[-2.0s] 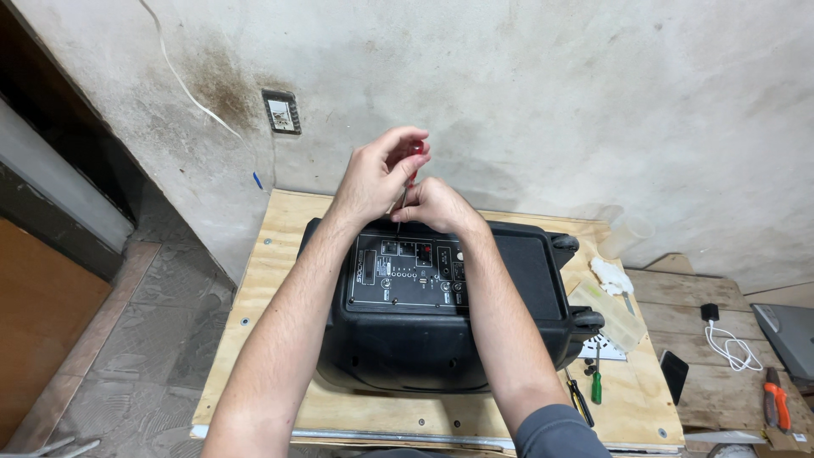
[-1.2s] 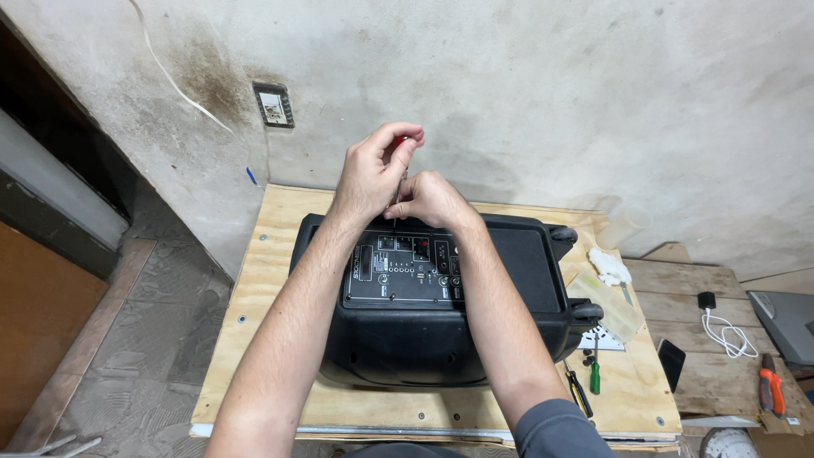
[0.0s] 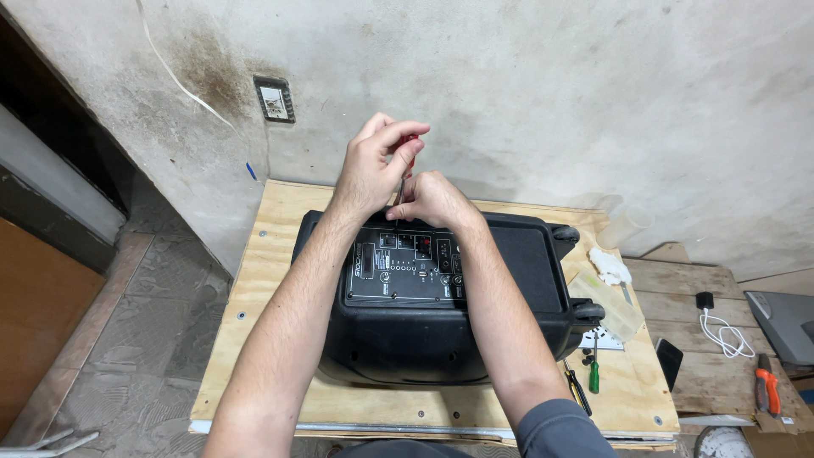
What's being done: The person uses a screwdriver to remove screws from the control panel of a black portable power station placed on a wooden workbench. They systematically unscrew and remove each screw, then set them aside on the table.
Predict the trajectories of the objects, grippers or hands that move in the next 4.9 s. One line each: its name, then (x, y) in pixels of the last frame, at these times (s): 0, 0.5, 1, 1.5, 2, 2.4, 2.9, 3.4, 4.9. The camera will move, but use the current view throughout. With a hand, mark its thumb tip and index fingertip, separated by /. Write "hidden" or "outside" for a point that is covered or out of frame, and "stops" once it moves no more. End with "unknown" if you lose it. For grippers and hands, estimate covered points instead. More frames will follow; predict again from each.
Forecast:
red-handled screwdriver: (404, 178) (404, 180) (401, 182) (404, 176) (399, 169) (399, 169) (399, 169) (400, 169) (399, 250)
left hand: (417, 138)/(426, 128) (415, 138)/(424, 126) (419, 140)/(420, 130) (427, 148)/(424, 132) (404, 144)/(419, 139) (440, 120)/(434, 147) (421, 123)/(423, 150) (432, 128)/(426, 148) (422, 165)/(422, 206)
right hand: (386, 220)/(397, 215) (386, 221)/(399, 218) (388, 222)/(402, 219) (387, 222)/(400, 220) (404, 215)/(414, 197) (416, 214)/(433, 207) stops

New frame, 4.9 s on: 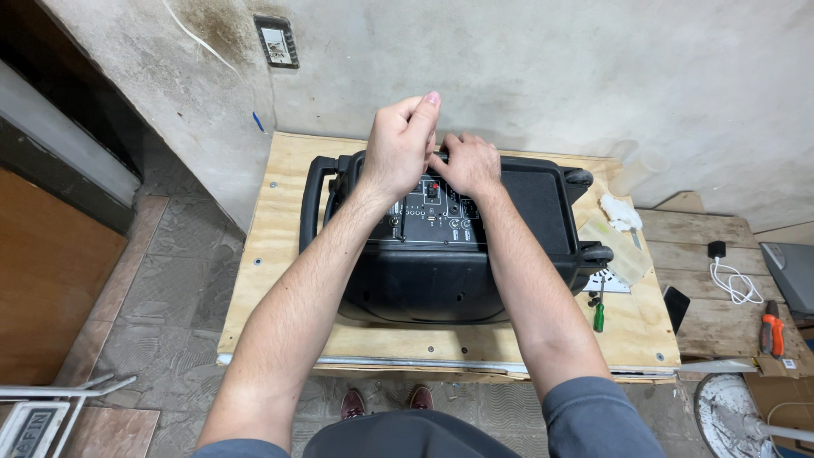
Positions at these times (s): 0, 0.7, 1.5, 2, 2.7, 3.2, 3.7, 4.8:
red-handled screwdriver: (407, 184) (409, 185) (414, 185) (424, 192) (415, 189) (414, 188) (416, 190) (409, 190)
left hand: (430, 95)/(430, 138) (433, 92)/(433, 141) (442, 100)/(440, 147) (458, 113)/(451, 158) (451, 108)/(440, 158) (448, 104)/(439, 158) (452, 109)/(444, 157) (427, 119)/(436, 137)

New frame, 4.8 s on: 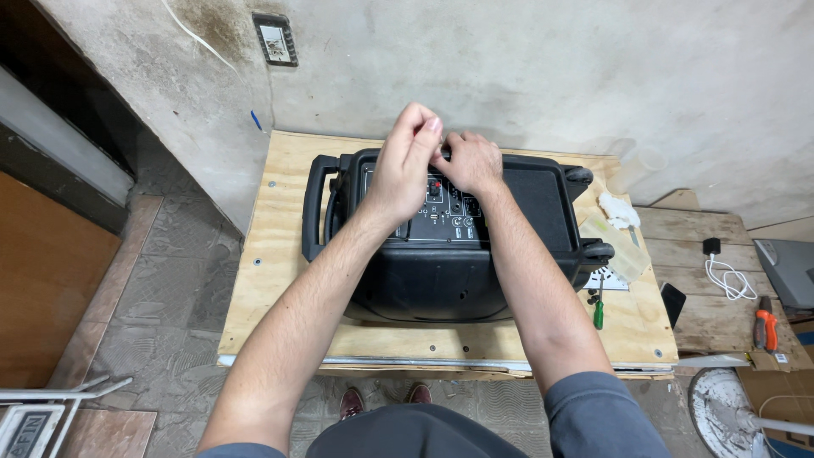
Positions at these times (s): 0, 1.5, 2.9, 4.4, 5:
left hand: (430, 117)/(438, 136) (417, 127)/(444, 129) (440, 128)/(444, 145) (440, 133)/(442, 129) (428, 126)/(433, 132)

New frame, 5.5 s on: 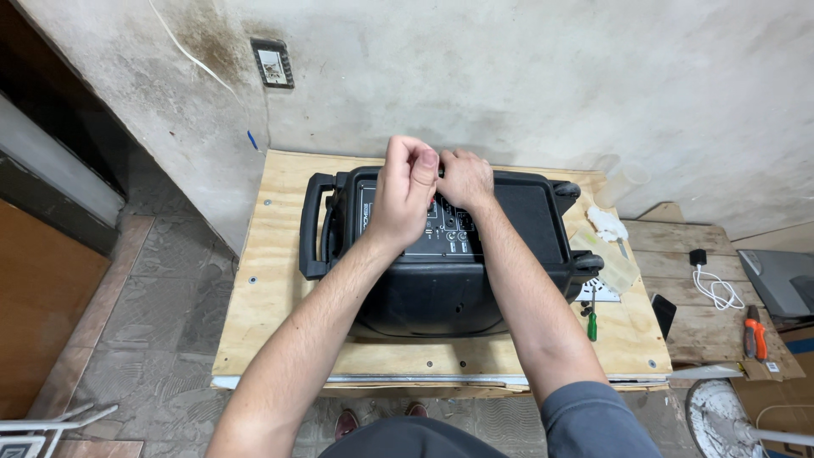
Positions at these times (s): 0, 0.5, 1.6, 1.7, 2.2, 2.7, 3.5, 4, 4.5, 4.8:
red-handled screwdriver: (410, 200) (415, 202) (414, 206) (410, 205) hidden hidden (411, 218) (412, 219) (361, 206) (349, 210)
left hand: (428, 152)/(432, 161) (435, 144)/(444, 153) (425, 154)/(452, 162) (401, 161)/(422, 167) (421, 159)/(439, 181) (468, 156)/(461, 192) (446, 169)/(431, 201) (447, 173)/(427, 200) (394, 126)/(391, 173) (376, 131)/(374, 175)

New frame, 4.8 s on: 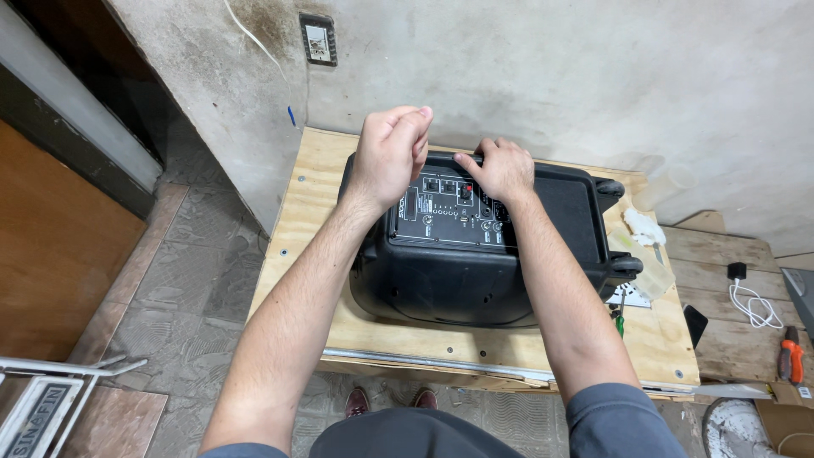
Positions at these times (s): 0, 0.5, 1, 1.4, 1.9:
left hand: (426, 110)/(420, 155) (431, 117)/(423, 156) (443, 122)/(440, 154) (425, 120)/(440, 141) (427, 133)/(433, 147)

